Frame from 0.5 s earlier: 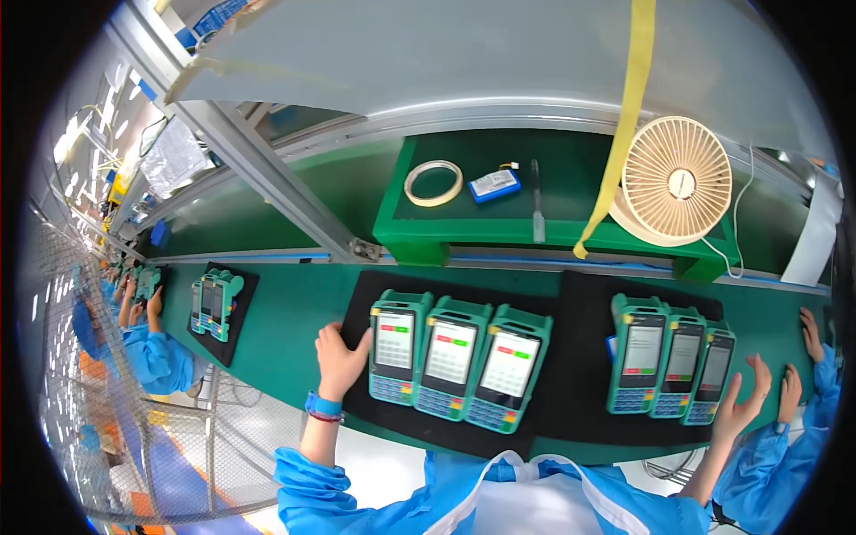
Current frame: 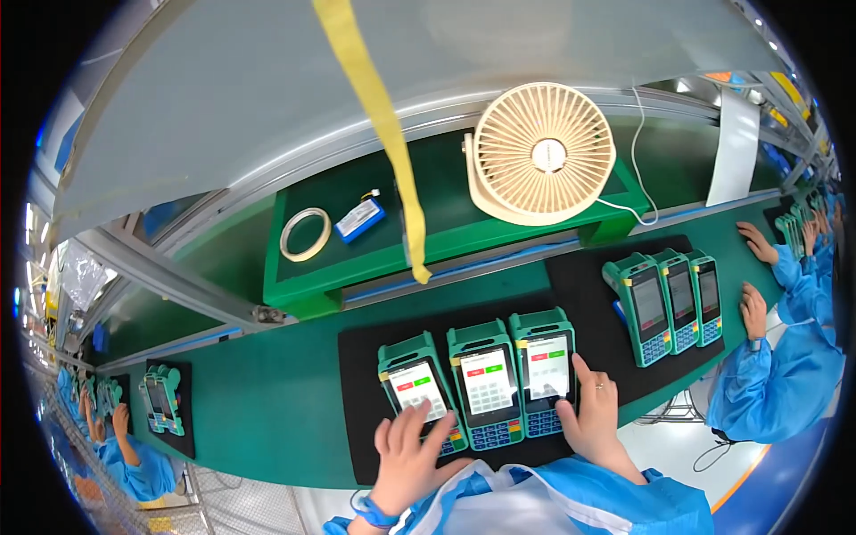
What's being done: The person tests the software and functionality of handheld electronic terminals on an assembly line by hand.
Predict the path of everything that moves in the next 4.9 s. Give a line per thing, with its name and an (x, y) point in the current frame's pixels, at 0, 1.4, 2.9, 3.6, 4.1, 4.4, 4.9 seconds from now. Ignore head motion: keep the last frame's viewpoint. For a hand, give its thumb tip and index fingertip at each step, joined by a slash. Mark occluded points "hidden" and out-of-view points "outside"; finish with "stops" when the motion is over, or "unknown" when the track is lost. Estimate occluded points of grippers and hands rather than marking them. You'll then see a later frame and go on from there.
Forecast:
green handheld payment terminal: (419, 392) (397, 380) stops
left hand: (462, 463)/(442, 415) (484, 424)/(444, 377) (491, 434)/(442, 380) (484, 439)/(444, 381) (466, 448)/(441, 391) (475, 448)/(440, 392) (465, 454)/(442, 401)
right hand: (558, 403)/(580, 357) (540, 418)/(574, 354) (538, 428)/(578, 358) (543, 433)/(577, 362) (551, 437)/(579, 362) (544, 438)/(573, 366) (554, 420)/(578, 357)

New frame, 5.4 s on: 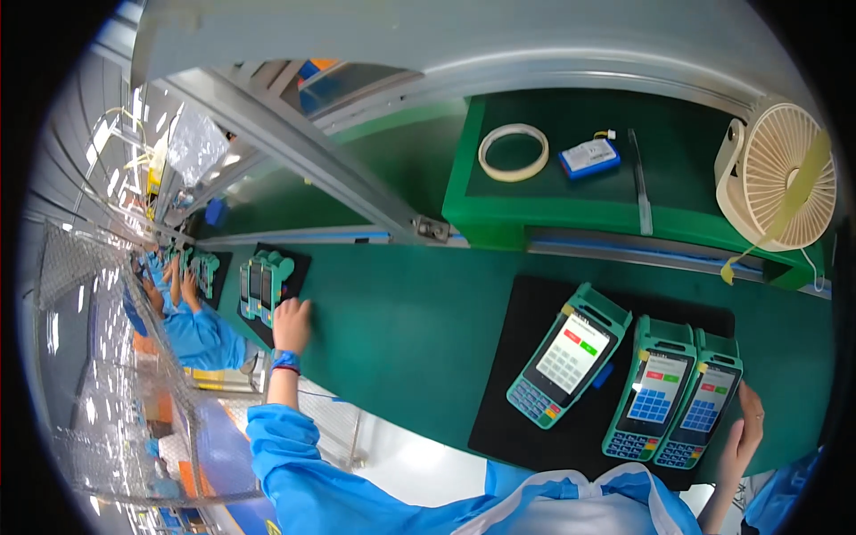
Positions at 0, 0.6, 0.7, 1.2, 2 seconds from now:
black foam mat: (274, 294) (274, 289) (286, 288) (396, 324) (389, 334)
green handheld payment terminal: (272, 288) (267, 283) (279, 283) (411, 308) (404, 332)
green handheld payment terminal: (258, 286) (257, 281) (269, 282) (377, 303) (365, 317)
green handheld payment terminal: (247, 288) (248, 282) (258, 284) (349, 312) (335, 323)
left hand: (306, 318)/(308, 304) (285, 315)/(289, 306) (300, 312)/(304, 306) (423, 348)/(426, 314) (323, 294)/(317, 286)
right hand: (737, 418)/(742, 391) (735, 451)/(758, 434) (733, 453)/(757, 435) (733, 453)/(759, 434) (738, 464)/(760, 443)

